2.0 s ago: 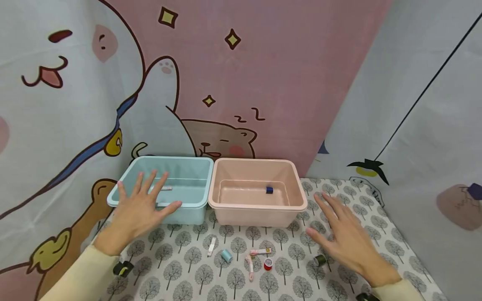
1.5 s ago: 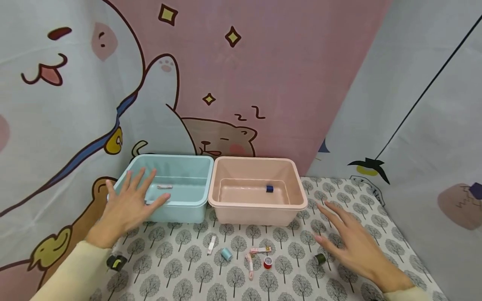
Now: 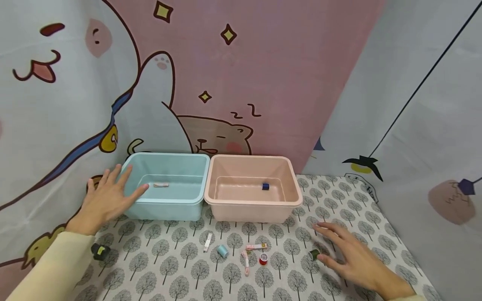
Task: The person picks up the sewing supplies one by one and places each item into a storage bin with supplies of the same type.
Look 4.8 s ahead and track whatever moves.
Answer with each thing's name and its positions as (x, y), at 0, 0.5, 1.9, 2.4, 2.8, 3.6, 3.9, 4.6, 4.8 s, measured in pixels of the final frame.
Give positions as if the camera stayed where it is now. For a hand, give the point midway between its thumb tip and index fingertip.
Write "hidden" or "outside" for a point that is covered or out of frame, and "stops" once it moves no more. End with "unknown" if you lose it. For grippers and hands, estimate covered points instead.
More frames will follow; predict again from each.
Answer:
dark green thread spool: (314, 254) (314, 254) (316, 254) (315, 253) (314, 252) (315, 232) (316, 221) (308, 199) (302, 193)
right hand: (319, 242) (318, 253) (316, 255) (316, 256) (315, 254) (316, 235) (318, 224) (311, 202) (305, 196)

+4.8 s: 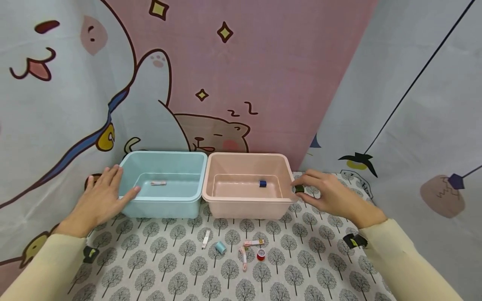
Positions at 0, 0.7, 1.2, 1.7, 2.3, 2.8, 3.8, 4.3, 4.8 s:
dark green thread spool: (299, 189) (285, 170) (275, 161) (268, 156) (259, 155) (256, 156) (251, 187) stops
right hand: (302, 193) (287, 173) (276, 164) (270, 158) (261, 157) (258, 158) (261, 160) (264, 166) (268, 173)

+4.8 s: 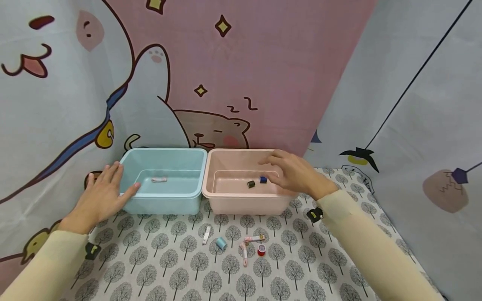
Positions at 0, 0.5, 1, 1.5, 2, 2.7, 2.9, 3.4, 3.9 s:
right hand: (268, 170) (273, 181) (276, 193) (279, 205) (277, 217) (271, 236) (270, 239) (268, 248) (263, 252)

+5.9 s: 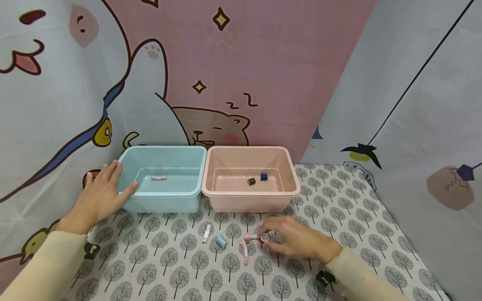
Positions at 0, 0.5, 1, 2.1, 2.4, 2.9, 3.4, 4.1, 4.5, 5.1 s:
red thread spool: (264, 238) (264, 234) (265, 227) (265, 203) (264, 195) (261, 182) (261, 172) (259, 160) (258, 155) (254, 152)
right hand: (267, 242) (267, 237) (267, 231) (268, 206) (268, 197) (267, 186) (266, 176) (264, 162) (262, 158) (258, 155)

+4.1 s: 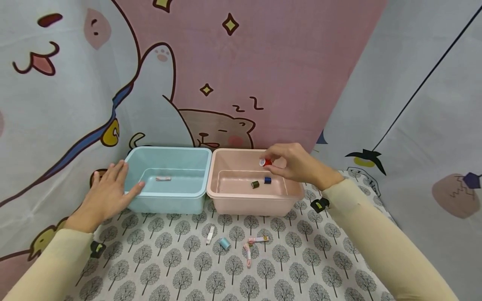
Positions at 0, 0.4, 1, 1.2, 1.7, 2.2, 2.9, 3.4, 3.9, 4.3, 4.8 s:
red thread spool: (265, 162) (264, 158) (259, 155) (257, 155) (254, 156) (252, 156) (231, 179) stops
right hand: (269, 164) (268, 161) (263, 157) (261, 157) (257, 158) (255, 158) (255, 158) (257, 158) (258, 162) (262, 166) (264, 174)

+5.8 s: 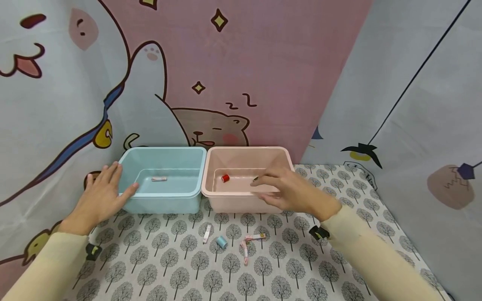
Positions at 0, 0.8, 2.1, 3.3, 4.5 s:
right hand: (262, 194) (261, 209) (259, 230) (257, 240) (257, 238)

